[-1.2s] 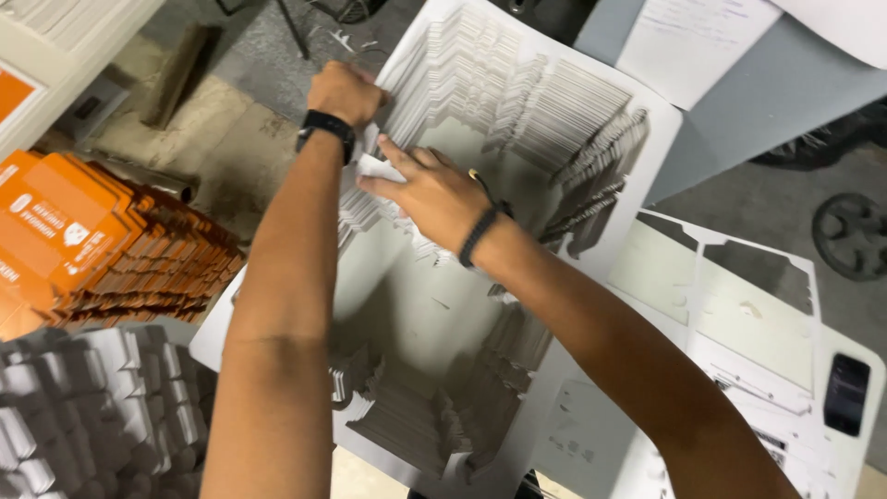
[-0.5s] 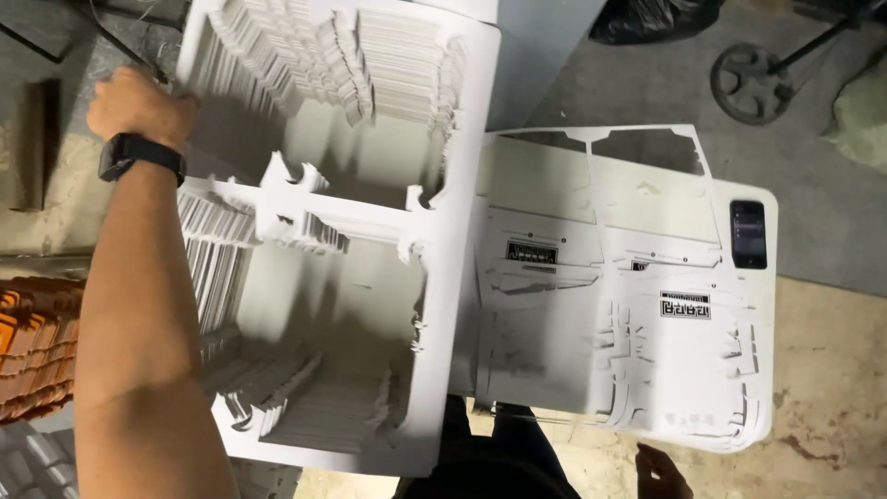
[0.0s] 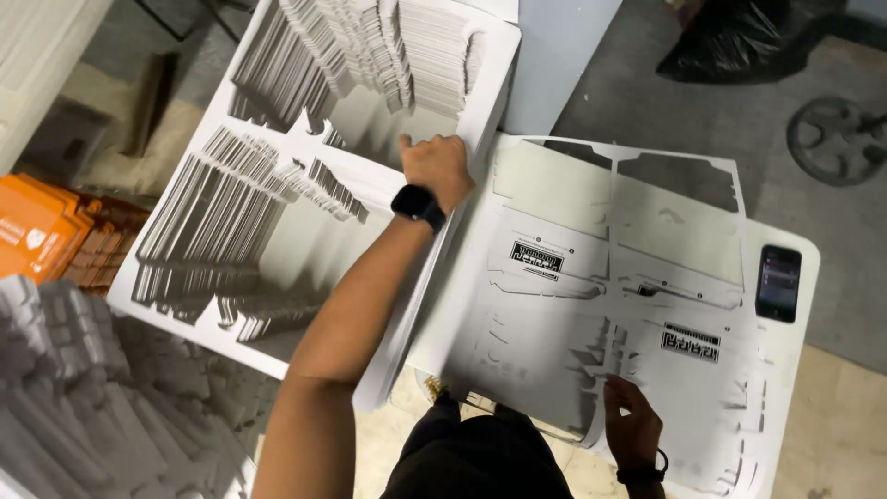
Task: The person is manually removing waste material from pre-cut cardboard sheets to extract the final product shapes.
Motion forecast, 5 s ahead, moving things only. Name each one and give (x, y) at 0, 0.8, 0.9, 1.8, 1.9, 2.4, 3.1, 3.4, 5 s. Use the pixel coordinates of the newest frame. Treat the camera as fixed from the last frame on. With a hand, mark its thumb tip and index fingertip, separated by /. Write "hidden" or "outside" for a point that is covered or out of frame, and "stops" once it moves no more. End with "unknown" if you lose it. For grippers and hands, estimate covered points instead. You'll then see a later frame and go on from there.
stack of white die-cut cardboard frames: (326, 173) (317, 162) (320, 167) (331, 169) (335, 170) (351, 176) (344, 177) (340, 175) (383, 176)
left hand: (447, 176)/(454, 169) (464, 156)/(443, 156) (462, 160)/(444, 152) (443, 163)/(438, 162) (443, 161)/(440, 163) (461, 155)/(422, 123) (246, 29)/(243, 21) (250, 11)/(236, 12) (281, 112)/(279, 111)
right hand: (610, 389)/(607, 378) (576, 239)/(569, 237) (544, 170)/(540, 173) (400, 3)/(393, 6) (398, 1)/(391, 5) (394, 3)/(391, 7) (400, 11)/(394, 16) (397, 9)/(393, 17) (404, 2)/(408, 5)

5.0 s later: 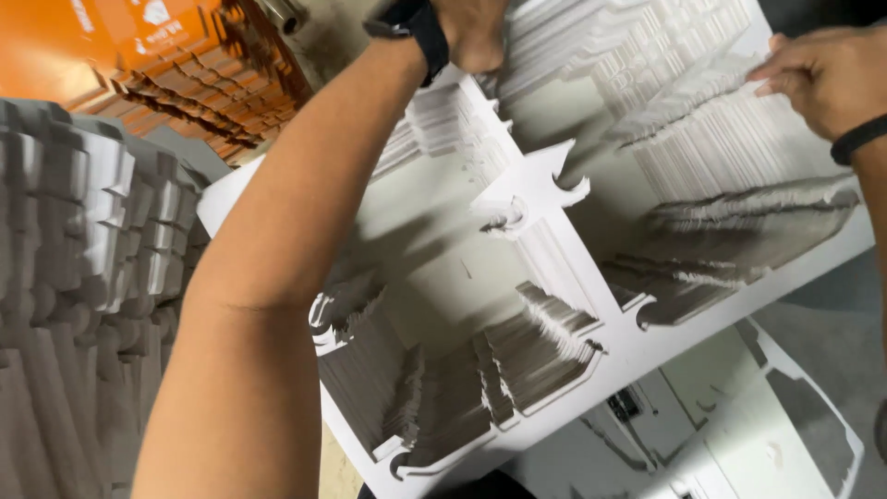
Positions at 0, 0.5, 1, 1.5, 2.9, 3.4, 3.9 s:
stack of white die-cut cardboard frames: (541, 208) (533, 205) (522, 201) (520, 205) (537, 197) (528, 208) (536, 203)
right hand: (754, 58)/(753, 65) (762, 68)/(760, 56) (534, 204)/(542, 194) (543, 213)/(534, 192) (573, 195)/(567, 175) (574, 282)/(584, 246) (566, 270)/(574, 247)

